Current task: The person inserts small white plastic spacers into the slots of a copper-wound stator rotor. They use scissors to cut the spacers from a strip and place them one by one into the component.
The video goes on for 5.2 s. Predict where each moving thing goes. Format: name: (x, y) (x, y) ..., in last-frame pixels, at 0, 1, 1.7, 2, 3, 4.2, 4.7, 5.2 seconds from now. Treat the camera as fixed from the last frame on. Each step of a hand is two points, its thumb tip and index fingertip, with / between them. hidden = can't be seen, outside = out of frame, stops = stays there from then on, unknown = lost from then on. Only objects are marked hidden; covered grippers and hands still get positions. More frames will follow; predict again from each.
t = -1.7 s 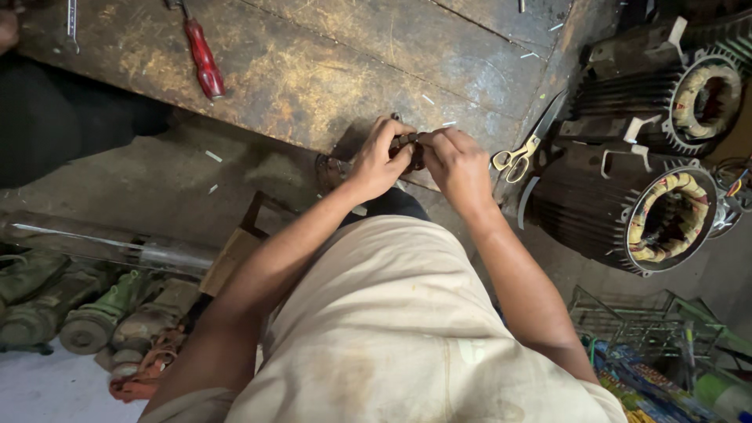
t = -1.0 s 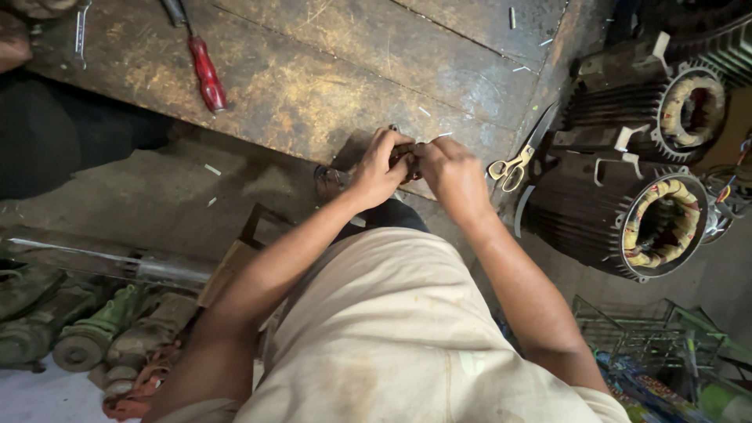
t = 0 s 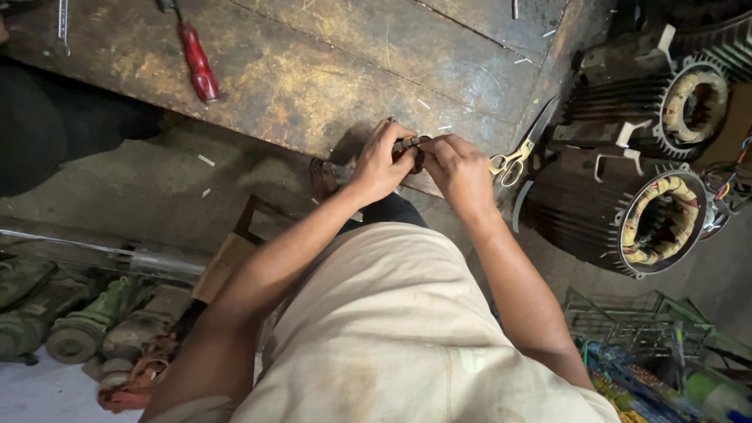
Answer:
small copper-wound stator: (409, 153) (410, 152) (411, 155) (413, 150) (411, 151) (421, 155) stops
left hand: (411, 150)/(408, 135) (415, 149)/(413, 131) (415, 151)/(410, 136) (415, 150)/(411, 134) (410, 153)/(413, 133) (418, 152)/(415, 133) (427, 146)/(421, 128) (423, 146)/(417, 128)
right hand: (423, 158)/(427, 147) (428, 156)/(427, 144) (429, 158)/(433, 148) (429, 159)/(432, 148) (429, 153)/(429, 143) (449, 162)/(448, 148) (461, 153)/(458, 140) (446, 144)/(445, 138)

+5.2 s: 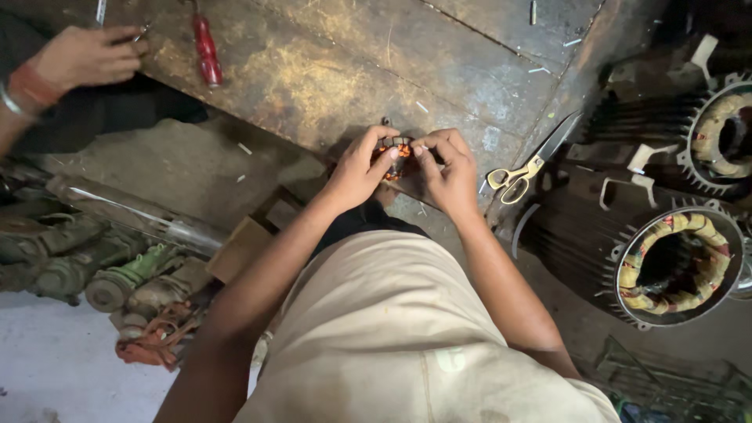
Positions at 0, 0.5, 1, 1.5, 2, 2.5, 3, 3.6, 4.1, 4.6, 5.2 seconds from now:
small copper-wound stator: (395, 155) (388, 155) (389, 154) (386, 153) (386, 151) (389, 150) (387, 149) (386, 151) (371, 155) (377, 154) (389, 150)
small white plastic spacer: hidden hidden (413, 158) (400, 148) (398, 149) (398, 146) (395, 144) (391, 144) (384, 142) hidden hidden
left hand: (394, 151)/(391, 133) (389, 153)/(386, 136) (387, 155)/(385, 135) (387, 153)/(384, 135) (388, 153)/(386, 133) (390, 150)/(390, 134) (392, 148)/(389, 133) (390, 150)/(388, 132) (376, 147)/(372, 131) (377, 156)/(374, 134) (390, 157)/(387, 132)
right hand: (418, 151)/(417, 145) (409, 155)/(408, 147) (415, 159)/(416, 152) (410, 153)/(410, 149) (410, 155)/(409, 153) (408, 154)/(407, 147) (405, 154)/(404, 145) (403, 152)/(408, 140) (387, 151)/(398, 145) (384, 161)/(398, 137) (404, 160)/(414, 143)

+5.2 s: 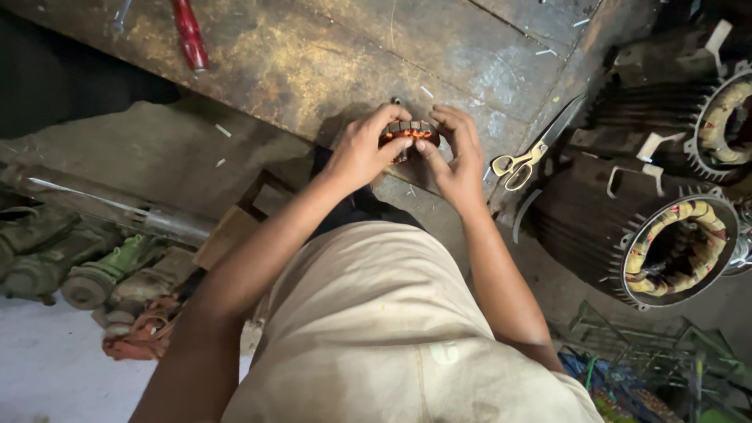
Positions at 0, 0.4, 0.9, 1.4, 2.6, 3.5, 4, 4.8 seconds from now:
small copper-wound stator: (409, 134) (396, 132) (399, 134) (425, 143) (435, 142) stops
brass-handled scissors: (536, 152) (536, 152) (536, 152) (536, 152) (555, 152) (518, 169) (527, 171) (576, 190)
white plastic strip: (521, 213) (521, 213) (521, 213) (550, 206) (571, 137) (586, 128) (572, 128) (575, 124)
left hand: (407, 140)/(404, 114) (399, 128)/(401, 109) (406, 133)/(404, 117) (425, 133)/(421, 110) (504, 111)/(511, 94) (535, 112)/(533, 104) (532, 98)/(530, 91) (482, 183)/(486, 175)
right hand: (422, 144)/(433, 125) (417, 133)/(418, 125) (421, 129)/(419, 122) (518, 219)/(524, 212) (529, 172)/(550, 168) (490, 199)/(484, 213) (495, 193)/(496, 204) (511, 200)/(523, 193)

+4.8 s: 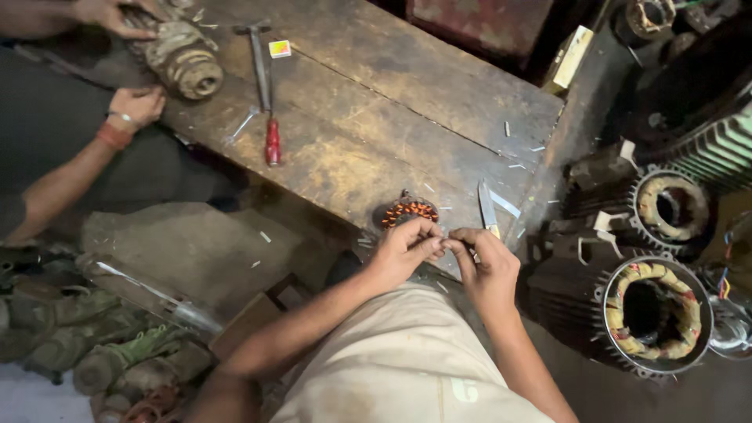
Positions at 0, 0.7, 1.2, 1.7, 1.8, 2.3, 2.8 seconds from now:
small white plastic spacer: (443, 241) (433, 243) (438, 245) (439, 239) (435, 239) (425, 244) (421, 247)
left hand: (437, 239)/(440, 235) (426, 244)/(422, 237) (426, 247)/(426, 243) (431, 247)/(426, 239) (430, 245)/(426, 239) (420, 244)/(423, 240) (416, 249)/(421, 247)
right hand: (449, 239)/(456, 234) (435, 250)/(440, 242) (439, 250)/(446, 250) (446, 241)/(447, 224) (443, 243)/(447, 233) (428, 253)/(432, 246) (425, 251)/(429, 246)

